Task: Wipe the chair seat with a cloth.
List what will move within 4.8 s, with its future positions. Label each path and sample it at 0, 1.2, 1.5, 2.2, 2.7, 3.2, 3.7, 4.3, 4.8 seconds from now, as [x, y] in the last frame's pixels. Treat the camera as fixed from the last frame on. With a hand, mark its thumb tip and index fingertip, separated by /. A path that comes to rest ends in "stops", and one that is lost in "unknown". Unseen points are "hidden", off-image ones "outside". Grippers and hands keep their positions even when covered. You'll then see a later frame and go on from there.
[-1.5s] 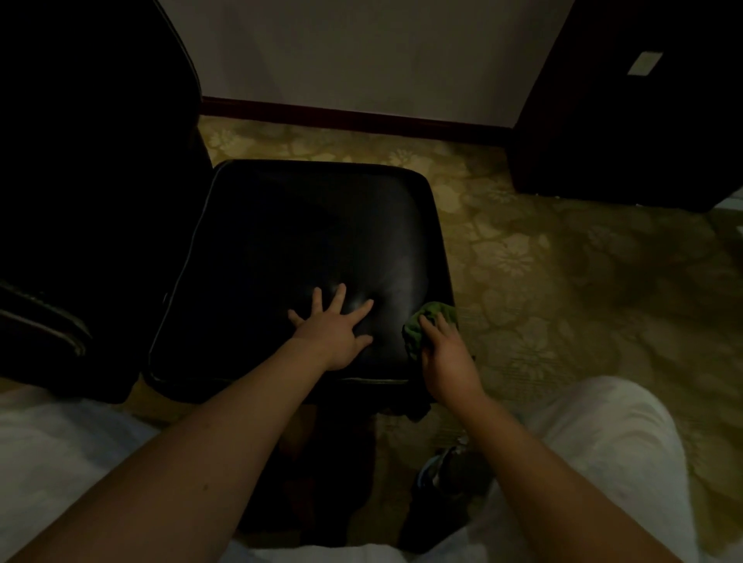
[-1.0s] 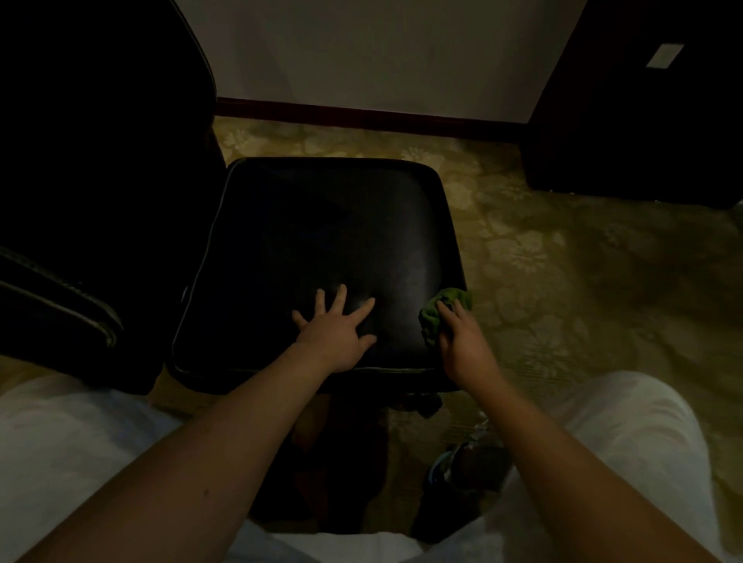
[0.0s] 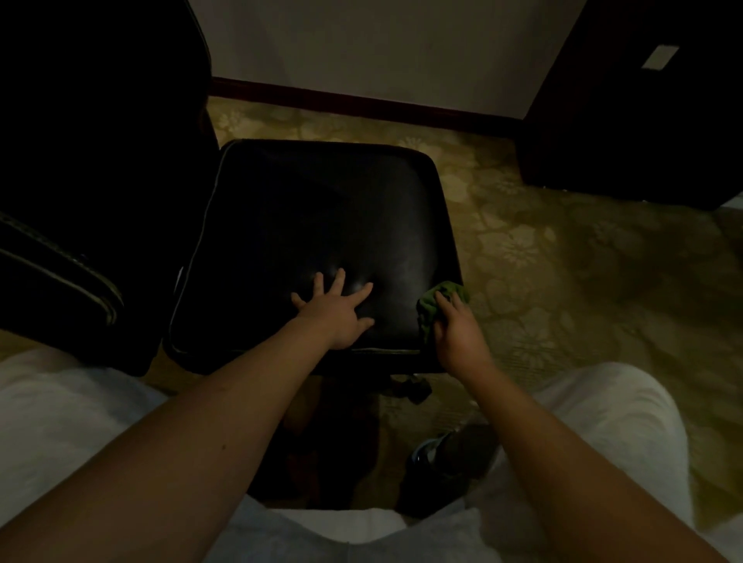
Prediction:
green cloth: [440, 304] [446, 327] [422, 342] [441, 331] [431, 329] [425, 331] [406, 330] stops
left hand: [373, 319]/[370, 280] [374, 315]/[369, 279] [357, 325]/[350, 288] [356, 329]/[353, 289] [356, 322]/[351, 287] [340, 325]/[336, 288] [330, 326]/[331, 289] [307, 327]/[304, 286] [309, 328]/[305, 286]
right hand: [436, 320]/[437, 293] [438, 365]/[440, 321] [416, 394]/[402, 349] [435, 371]/[425, 330] [415, 358]/[414, 329] [400, 357]/[401, 337] [378, 359]/[375, 339] [371, 354]/[370, 335] [371, 351]/[374, 330]

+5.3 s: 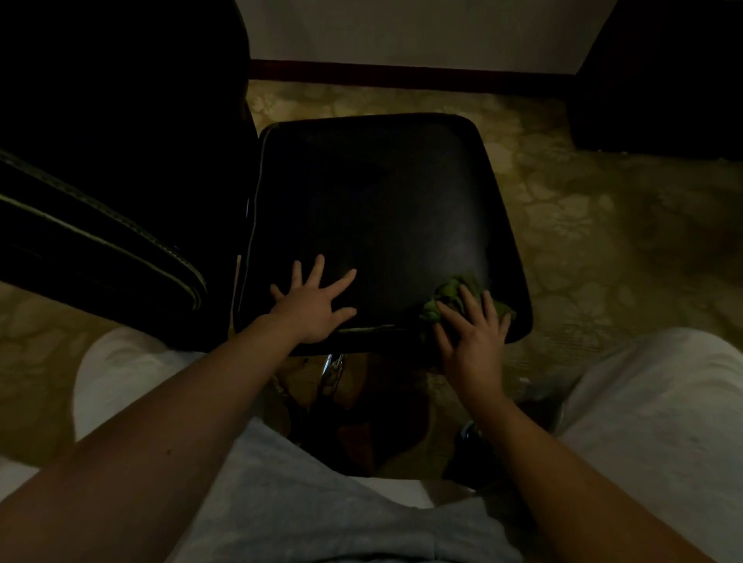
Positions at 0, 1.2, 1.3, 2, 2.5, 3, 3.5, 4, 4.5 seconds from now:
green cloth: [464, 303] [442, 298] [442, 297] [400, 298] [409, 301] [347, 303] [356, 299] [313, 296] [310, 306]
left hand: [356, 308]/[351, 267] [343, 297]/[335, 260] [340, 300]/[335, 263] [326, 298]/[335, 263] [326, 298]/[334, 263] [299, 302]/[326, 258] [287, 282]/[296, 255] [324, 304]/[306, 275] [331, 318]/[324, 287]
right hand: [435, 326]/[437, 306] [421, 325]/[423, 306] [421, 323]/[422, 305] [377, 328]/[378, 309] [390, 325]/[391, 307] [323, 335]/[323, 316] [334, 330]/[335, 310] [358, 291]/[352, 260] [368, 275]/[370, 245]

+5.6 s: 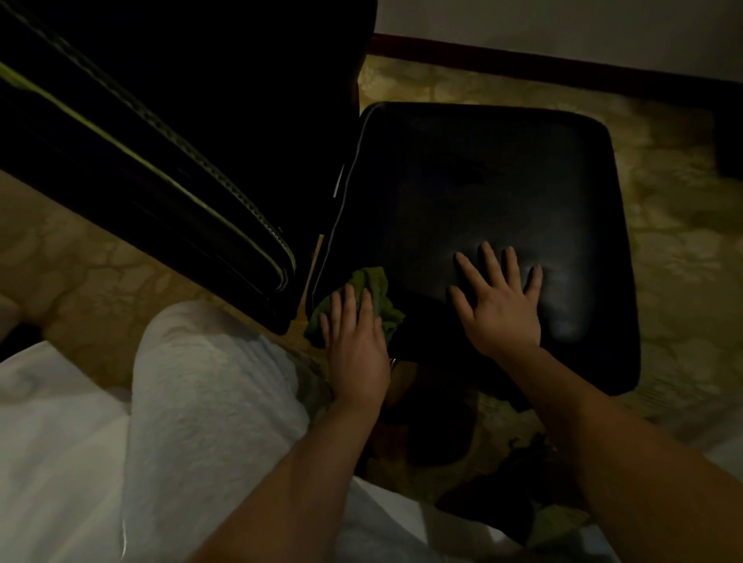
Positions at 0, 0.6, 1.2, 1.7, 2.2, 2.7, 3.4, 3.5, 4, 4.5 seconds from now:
green cloth: [360, 304] [352, 299] [351, 286] [354, 272] [357, 262] [352, 276] [354, 269] [355, 265] [357, 249] [361, 235]
left hand: [374, 317]/[363, 295] [364, 309]/[353, 289] [358, 294]/[351, 272] [356, 286]/[351, 260] [360, 272]/[356, 249] [357, 289]/[351, 265] [358, 282]/[354, 256] [360, 278]/[355, 252] [361, 263]/[357, 235] [374, 242]/[365, 219]
right hand: [454, 287]/[462, 253] [454, 287]/[462, 254] [453, 288]/[459, 256] [452, 287]/[460, 253] [456, 288]/[463, 255] [452, 291]/[462, 253] [407, 252]/[418, 218] [407, 254]/[417, 219] [408, 253]/[417, 219] [412, 234]/[418, 203]

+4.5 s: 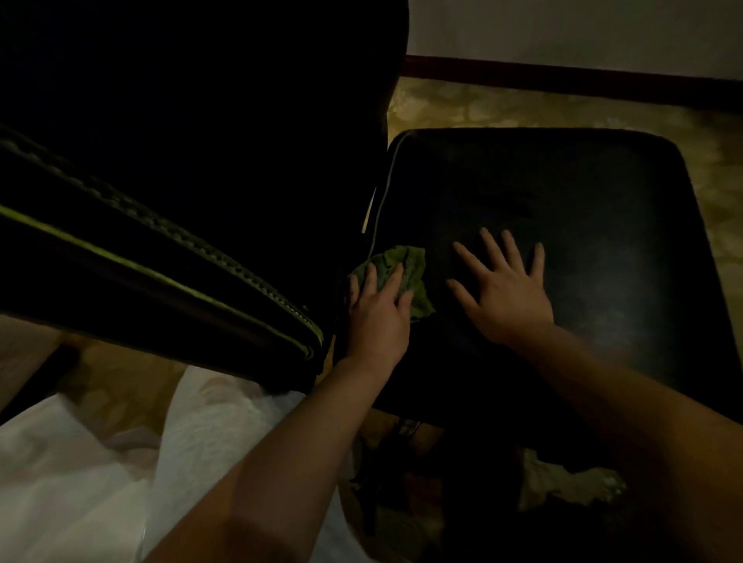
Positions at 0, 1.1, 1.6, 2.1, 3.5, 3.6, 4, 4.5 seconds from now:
green cloth: [392, 279] [392, 280] [398, 254] [396, 264] [403, 246] [403, 245] [407, 222] [406, 229]
left hand: [407, 288]/[397, 261] [411, 293]/[398, 263] [413, 262]/[403, 237] [411, 274]/[398, 245] [420, 254]/[406, 231] [419, 251]/[405, 229] [422, 229]/[408, 208] [422, 233]/[408, 215]
right hand: [451, 279]/[458, 241] [448, 269]/[454, 228] [455, 256]/[462, 223] [455, 258]/[463, 224] [455, 218]/[466, 187] [454, 220]/[466, 186] [459, 222]/[467, 191] [469, 214]/[466, 188]

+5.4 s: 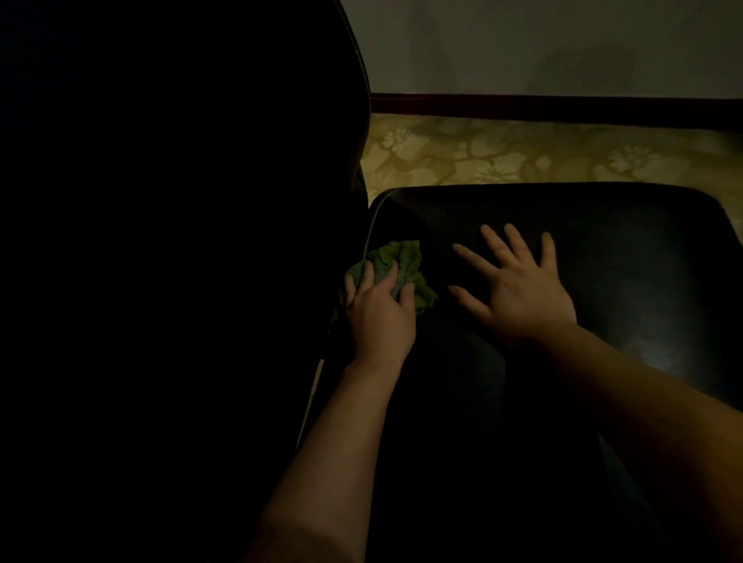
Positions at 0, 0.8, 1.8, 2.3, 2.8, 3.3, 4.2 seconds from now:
green cloth: [390, 275] [395, 260] [399, 238] [400, 238] [400, 238] [406, 207] [407, 199]
left hand: [408, 281]/[391, 260] [410, 264]/[393, 247] [432, 241]/[402, 221] [431, 240]/[405, 220] [429, 240]/[402, 220] [432, 214]/[409, 196] [428, 204]/[408, 186]
right hand: [454, 285]/[457, 242] [460, 269]/[463, 227] [461, 271]/[465, 232] [462, 271]/[466, 234] [463, 268]/[467, 232] [463, 268]/[468, 232] [464, 268]/[471, 236]

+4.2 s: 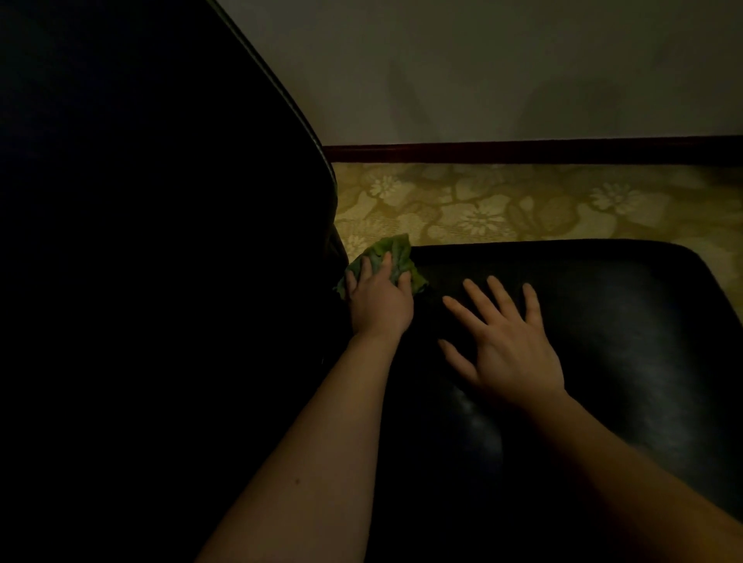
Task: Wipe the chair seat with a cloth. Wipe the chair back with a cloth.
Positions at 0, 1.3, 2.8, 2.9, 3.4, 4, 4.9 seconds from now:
green cloth: [383, 265] [395, 320] outside outside outside hidden hidden
left hand: [404, 270]/[384, 250] [416, 332]/[417, 304] outside outside unknown
right hand: [441, 340]/[448, 302] [486, 387]/[485, 336] outside outside outside unknown

